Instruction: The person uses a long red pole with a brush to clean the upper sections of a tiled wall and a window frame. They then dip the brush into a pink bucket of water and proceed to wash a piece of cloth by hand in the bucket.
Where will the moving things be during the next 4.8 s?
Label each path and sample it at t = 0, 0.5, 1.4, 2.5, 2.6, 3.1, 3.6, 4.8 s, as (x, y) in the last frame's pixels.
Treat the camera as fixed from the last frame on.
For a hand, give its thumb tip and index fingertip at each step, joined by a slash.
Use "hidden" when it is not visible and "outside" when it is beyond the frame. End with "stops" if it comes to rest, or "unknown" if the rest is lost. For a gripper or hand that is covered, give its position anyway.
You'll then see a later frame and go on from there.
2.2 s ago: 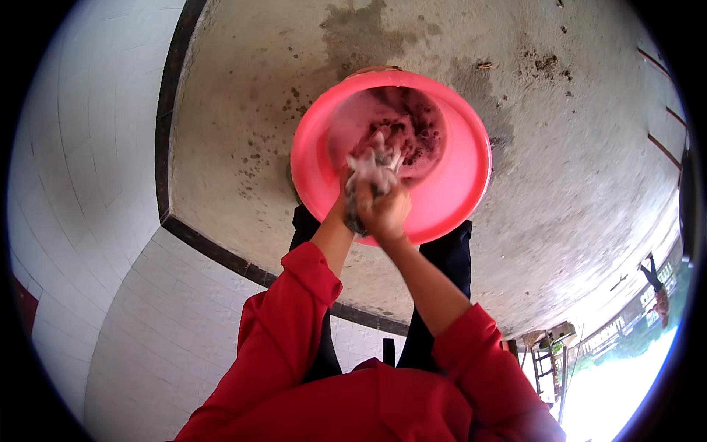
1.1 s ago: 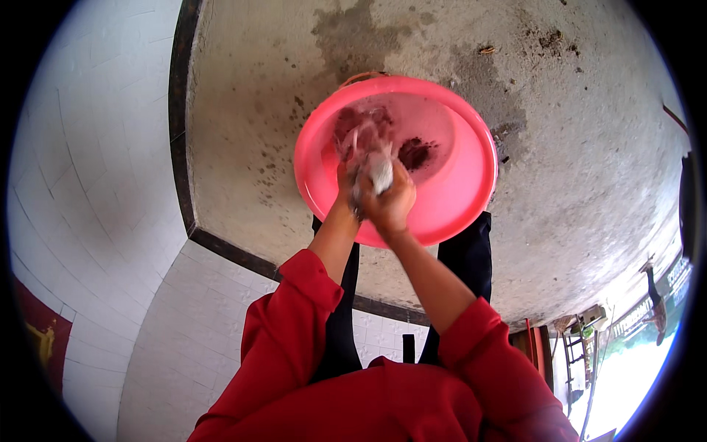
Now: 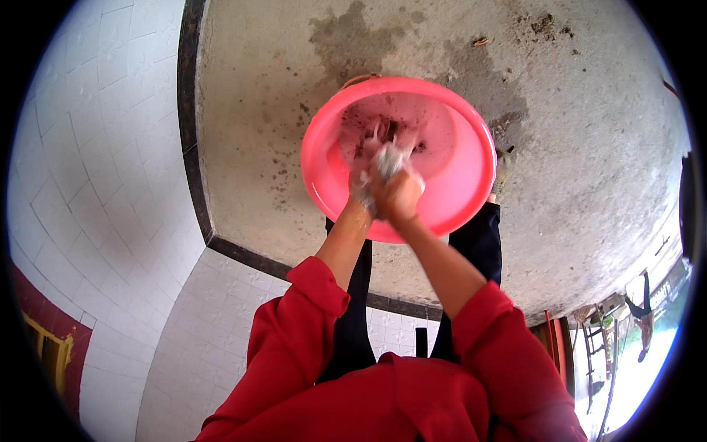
gray wet cloth: (382, 168) (370, 144) (395, 163) (409, 245) (418, 232) (412, 208) (390, 179) (381, 160)
left hand: (367, 144)/(380, 148) (329, 161)/(341, 162) (372, 164)/(379, 158) (367, 215)/(384, 200) (368, 217)/(374, 192) (402, 176)/(396, 173) (407, 142)/(405, 164) (392, 118)/(390, 143)
right hand: (371, 166)/(385, 169) (405, 134)/(418, 122) (423, 153)/(434, 154) (430, 281)/(441, 268) (461, 255)/(464, 245) (450, 210)/(448, 210) (434, 154)/(416, 163) (409, 141)/(402, 153)

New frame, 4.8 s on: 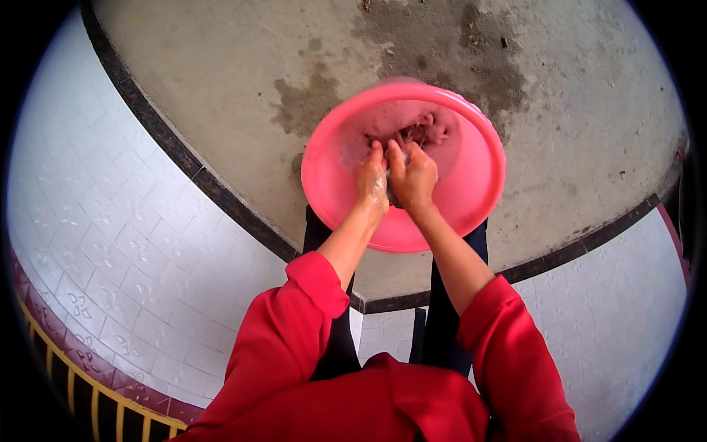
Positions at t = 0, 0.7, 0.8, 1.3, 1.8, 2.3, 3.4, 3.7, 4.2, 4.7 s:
gray wet cloth: (391, 183) (377, 150) (371, 166) (394, 179) (376, 156) (401, 193) (396, 197) (405, 203) (398, 224) (395, 222)
left hand: (373, 142)/(390, 162) (356, 130)/(366, 127) (366, 133)/(371, 138) (372, 140)/(379, 165) (354, 136)/(362, 130) (391, 153)/(397, 166) (381, 190)/(388, 179) (363, 201)/(370, 194) (369, 237)/(366, 221) (374, 232)/(375, 219)
right hand: (391, 153)/(400, 164) (400, 131)/(410, 118) (364, 180)/(371, 163) (376, 174)/(387, 186) (406, 137)/(416, 120) (400, 149)/(404, 159) (390, 222)/(387, 220) (415, 228)/(412, 222) (411, 257)/(429, 202) (421, 240)/(430, 227)

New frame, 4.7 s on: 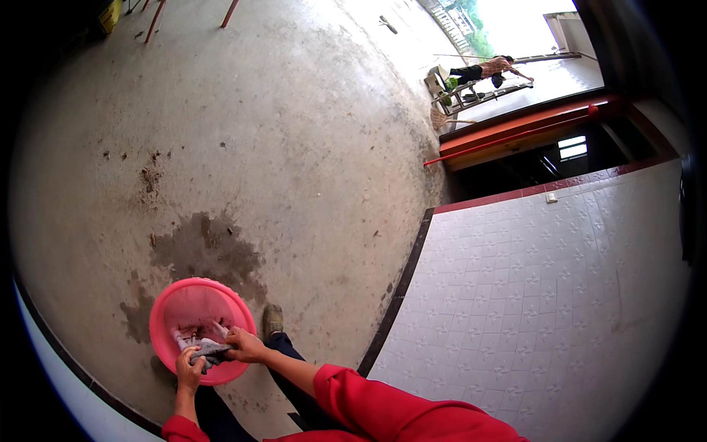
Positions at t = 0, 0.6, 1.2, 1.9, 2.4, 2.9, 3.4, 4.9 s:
gray wet cloth: (209, 351) (203, 349) (226, 347) (208, 343) (190, 334) (199, 340) (193, 340) (208, 341)
left hand: (201, 359)/(199, 355) (186, 341)/(193, 344) (199, 331)/(208, 325) (186, 324)/(203, 327) (167, 328)/(181, 325) (186, 328)/(194, 331) (179, 328)/(182, 330) (186, 326)/(194, 326)
right hand: (228, 355)/(229, 347) (207, 364)/(201, 356) (206, 321)/(214, 325) (196, 324)/(202, 323) (203, 302)/(207, 294) (191, 343)/(196, 341) (200, 304)/(204, 301) (194, 315)/(199, 316)

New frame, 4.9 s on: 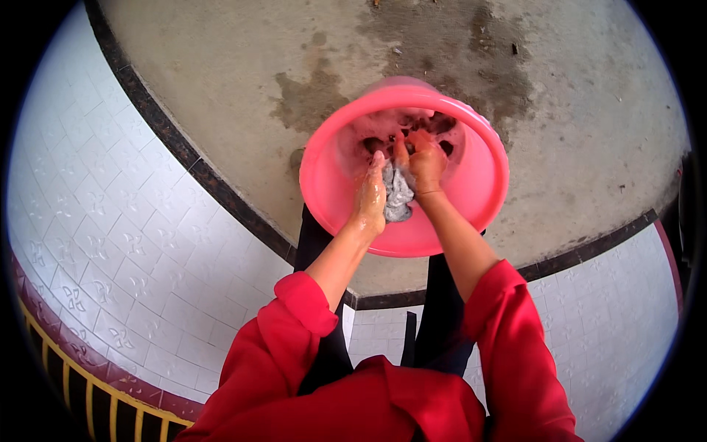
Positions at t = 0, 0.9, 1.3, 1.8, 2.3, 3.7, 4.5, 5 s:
gray wet cloth: (397, 190) (391, 194) (370, 173) (386, 200) (376, 167) (408, 201) (369, 182) (374, 162)
left hand: (375, 154)/(388, 151) (369, 157)/(386, 161) (351, 154)/(361, 153) (367, 157)/(385, 167) (353, 152)/(363, 152) (412, 237)/(414, 226) (352, 153)/(370, 153) (369, 151)/(390, 153)
right hand: (398, 138)/(406, 142) (395, 151)/(405, 154) (397, 144)/(408, 143) (392, 165)/(399, 169) (379, 181)/(384, 167) (436, 162)/(415, 163) (385, 172)/(386, 154) (376, 165)/(383, 154)

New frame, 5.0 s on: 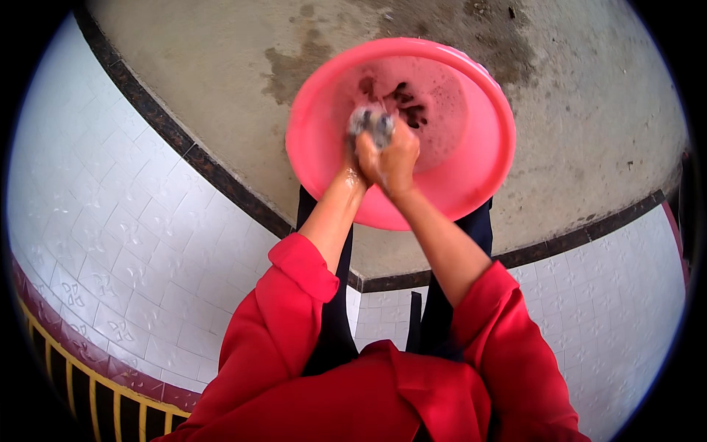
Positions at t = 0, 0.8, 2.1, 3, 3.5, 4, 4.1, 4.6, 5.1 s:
gray wet cloth: (371, 127) (375, 163) (385, 160) (395, 165) (368, 161) (391, 165) (391, 137) (380, 145) (390, 157)
left hand: (365, 116)/(388, 118) (354, 126)/(380, 125) (375, 128)/(386, 130) (381, 129)/(397, 133) (358, 119)/(375, 133) (373, 130)/(382, 143) (367, 136)/(371, 139) (377, 159)/(369, 135) (368, 124)/(379, 126)
right hand: (373, 128)/(380, 118) (347, 177)/(356, 165) (399, 113)/(413, 117) (399, 105)/(412, 114) (353, 186)/(358, 172) (399, 110)/(409, 117) (412, 103)/(423, 104) (404, 115)/(419, 113) (386, 173)/(385, 149)

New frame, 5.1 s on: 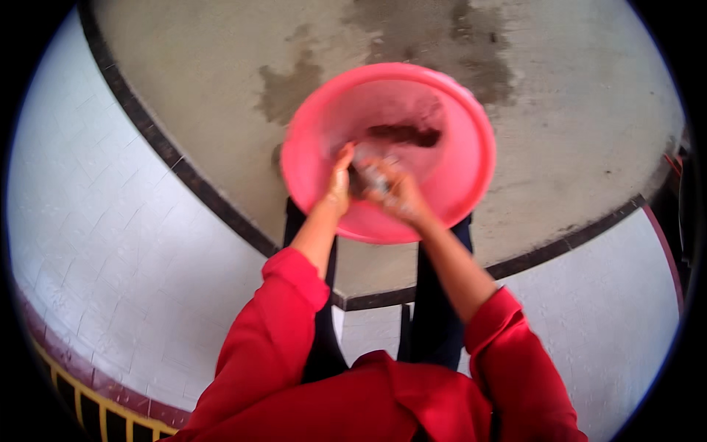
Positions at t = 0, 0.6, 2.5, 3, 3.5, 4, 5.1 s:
gray wet cloth: (370, 177) (364, 186) (351, 279) (358, 369) outside (392, 439) outside
left hand: (348, 146)/(358, 148) (336, 165)/(352, 160) (292, 360)/(313, 319) (351, 411)/(384, 381) outside (372, 438)/(371, 426) unknown
right hand: (367, 192)/(365, 169) (371, 155)/(386, 141) (344, 275)/(357, 259) (348, 348)/(344, 340) (383, 434)/(369, 434) outside/(397, 439) unknown

